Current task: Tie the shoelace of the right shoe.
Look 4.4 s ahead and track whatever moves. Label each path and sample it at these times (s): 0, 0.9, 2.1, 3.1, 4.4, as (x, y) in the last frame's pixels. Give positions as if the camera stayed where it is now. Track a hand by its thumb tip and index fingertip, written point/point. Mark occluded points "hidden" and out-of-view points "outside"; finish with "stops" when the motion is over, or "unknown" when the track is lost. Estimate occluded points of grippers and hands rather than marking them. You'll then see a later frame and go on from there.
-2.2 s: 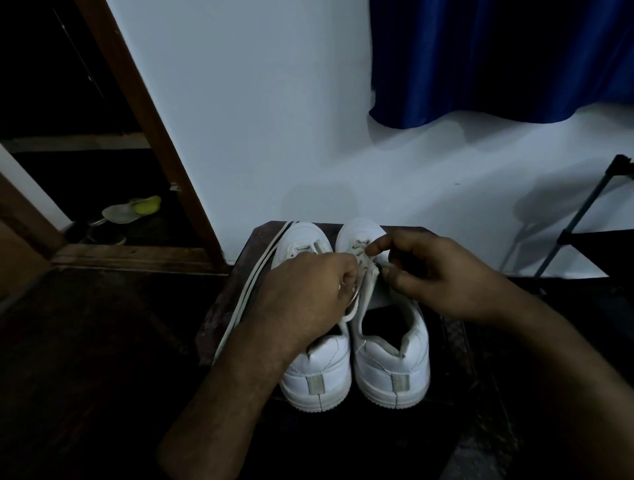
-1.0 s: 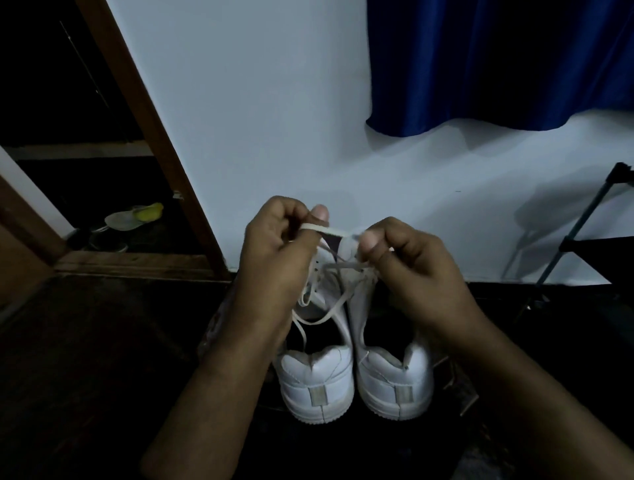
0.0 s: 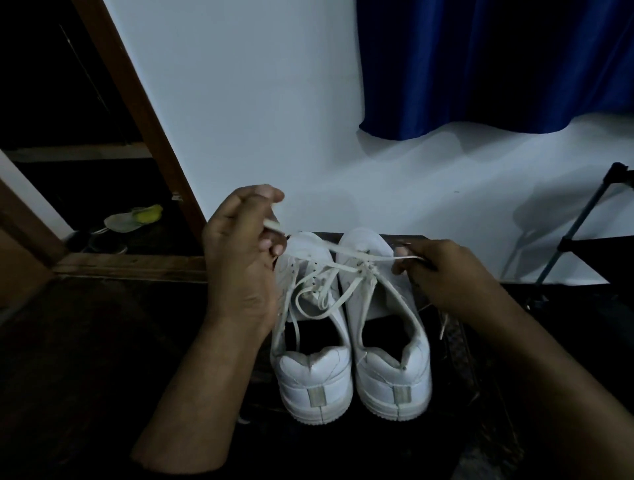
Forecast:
white shoelace: (352, 257) (376, 264) (372, 257) (380, 270) (380, 271)
left hand: (271, 194)/(278, 197) (368, 264)/(374, 268) (364, 251)/(370, 252) (374, 262)/(379, 266) (383, 269)/(373, 265)
right hand: (399, 253)/(398, 270) (380, 258)/(383, 245) (382, 251)/(387, 254) (397, 271)/(392, 280) (396, 269)/(389, 277)

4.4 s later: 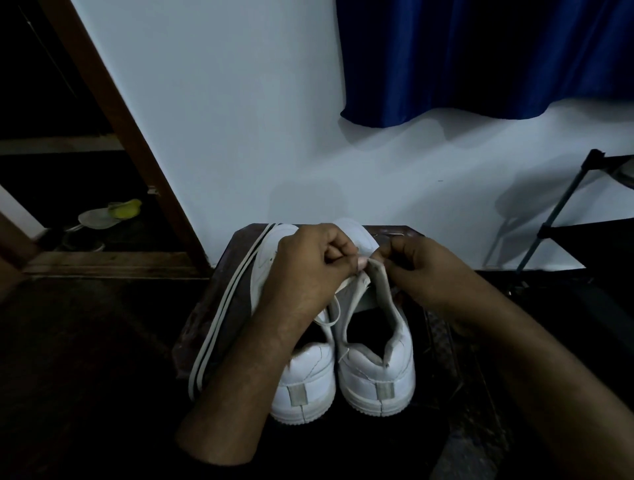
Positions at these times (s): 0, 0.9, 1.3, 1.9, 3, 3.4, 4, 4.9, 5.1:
white shoelace: (363, 263) (345, 260) (345, 255) (354, 258) (406, 254) (405, 269) (363, 256) (363, 254) (354, 261)
left hand: (365, 261)/(355, 258) (326, 217)/(319, 200) (333, 236)/(346, 227) (356, 266)/(337, 275) (380, 205)/(401, 243) (415, 288)/(415, 270) (352, 239)/(356, 243) (358, 247)/(348, 258) (360, 278)/(352, 281)
right hand: (379, 260)/(371, 269) (410, 196)/(402, 222) (369, 257)/(383, 273) (374, 256)/(387, 270) (403, 200)/(385, 214) (414, 194)/(399, 192) (369, 229)/(370, 215) (372, 245)/(373, 248) (370, 259)/(373, 263)

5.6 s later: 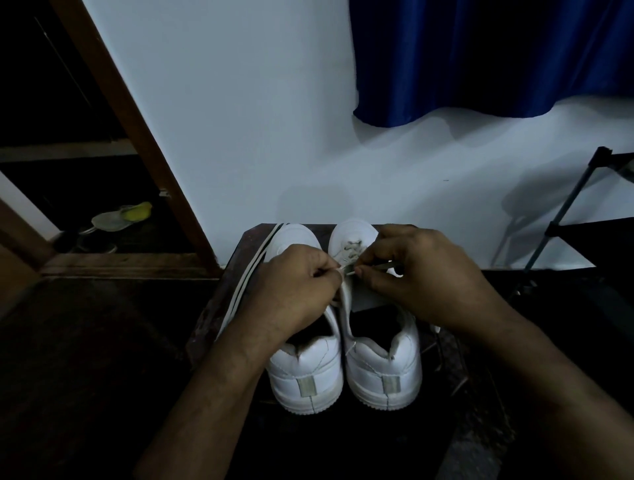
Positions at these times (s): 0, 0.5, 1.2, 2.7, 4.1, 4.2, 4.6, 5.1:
white shoelace: (352, 263) (348, 259) (341, 263) (335, 262) (326, 261) (335, 256) (333, 245) (342, 246)
left hand: (345, 269)/(355, 278) (336, 268)/(344, 280) (339, 254)/(327, 268) (332, 257)/(341, 251) (316, 188)/(328, 150) (339, 203)/(357, 166) (252, 193)/(288, 178) (313, 208)/(317, 230)
right hand: (360, 266)/(356, 267) (353, 261)/(360, 249) (367, 248)/(363, 269) (349, 277)/(348, 263) (337, 240)/(332, 227) (331, 239)/(328, 231) (419, 180)/(419, 222) (387, 202)/(379, 232)

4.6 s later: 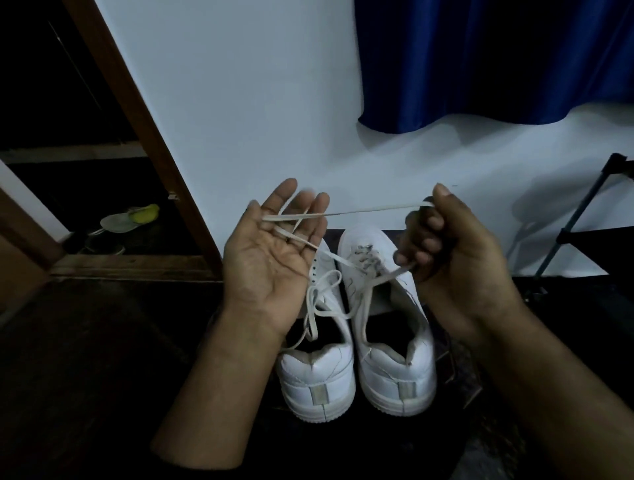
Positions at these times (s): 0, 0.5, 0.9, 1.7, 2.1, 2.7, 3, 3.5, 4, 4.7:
white shoelace: (347, 252) (356, 253) (352, 253) (369, 263) (374, 263) (377, 265) (377, 265) (377, 254) (397, 268) (408, 266)
left hand: (266, 199)/(302, 185) (328, 215)/(331, 236) (380, 253)/(375, 246) (385, 269)/(379, 281) (393, 266)/(383, 277) (367, 203)/(346, 174) (363, 207)/(363, 176) (379, 232)/(379, 206) (391, 259)/(395, 251) (380, 268)/(403, 254)
right hand: (435, 188)/(435, 230) (402, 209)/(393, 239) (372, 252)/(370, 248) (406, 268)/(407, 286) (404, 263)/(406, 285) (419, 222)/(424, 244) (406, 230)/(408, 259) (390, 250)/(395, 266) (426, 205)/(427, 243) (456, 187)/(458, 234)

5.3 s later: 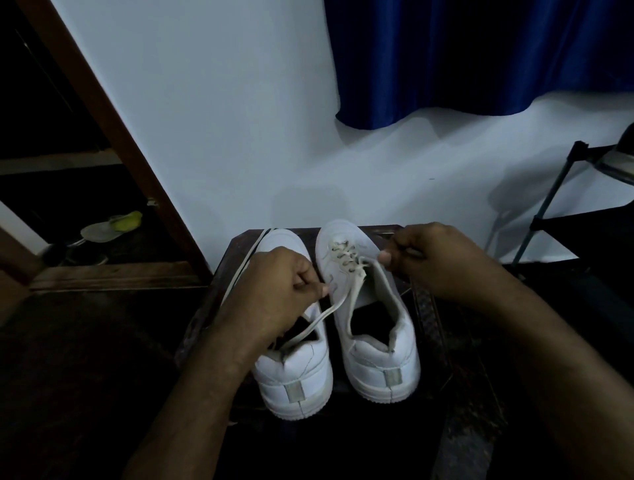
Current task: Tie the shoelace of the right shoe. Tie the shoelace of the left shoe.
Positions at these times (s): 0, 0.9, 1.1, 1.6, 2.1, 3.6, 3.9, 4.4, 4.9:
white sneaker: (371, 315) (366, 325) (372, 323) (376, 325) (365, 348) (407, 405) (397, 441) hidden hidden
white shoelace: (351, 271) (344, 260) (347, 261) (360, 247) (371, 251) (393, 235) (397, 246) (392, 259) (364, 206)
left hand: (333, 283)/(320, 296) (347, 265)/(325, 300) (347, 270)/(339, 304) (334, 223)/(353, 229) (332, 182)/(353, 201) (320, 178)/(332, 201) (308, 192)/(324, 213) (307, 182)/(327, 196) (333, 76)/(381, 112)
right hand: (378, 253)/(404, 270) (390, 261)/(410, 286) (382, 271)/(387, 298) (377, 193)/(358, 210) (375, 164)/(360, 187) (391, 176)/(389, 189) (395, 186)/(394, 205) (396, 154)/(376, 171) (361, 78)/(341, 102)

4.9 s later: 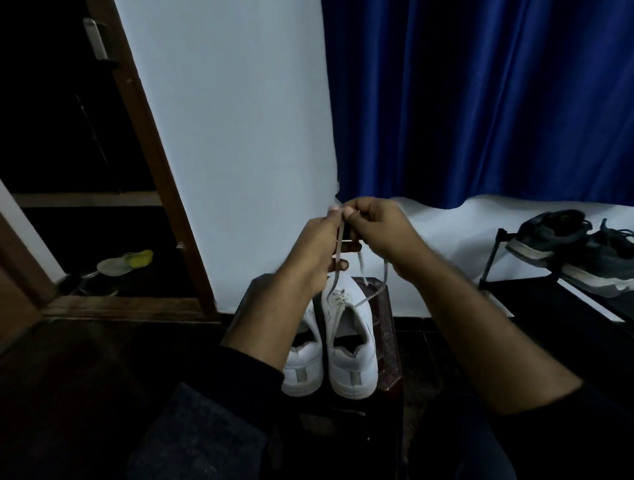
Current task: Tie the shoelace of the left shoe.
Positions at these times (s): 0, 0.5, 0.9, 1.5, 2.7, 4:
white shoelace: (347, 265) (339, 287) (356, 297) (359, 298) (342, 283) (354, 329)
left hand: (335, 205)/(357, 221) (327, 223)/(339, 235) (350, 270)/(359, 292) (353, 302)/(352, 319) (342, 278)/(354, 275) (346, 292)/(329, 261)
right hand: (348, 208)/(338, 216) (350, 279)/(341, 288) (357, 258)/(357, 262) (362, 266)/(360, 256) (337, 297)/(340, 295) (348, 279)/(336, 290)

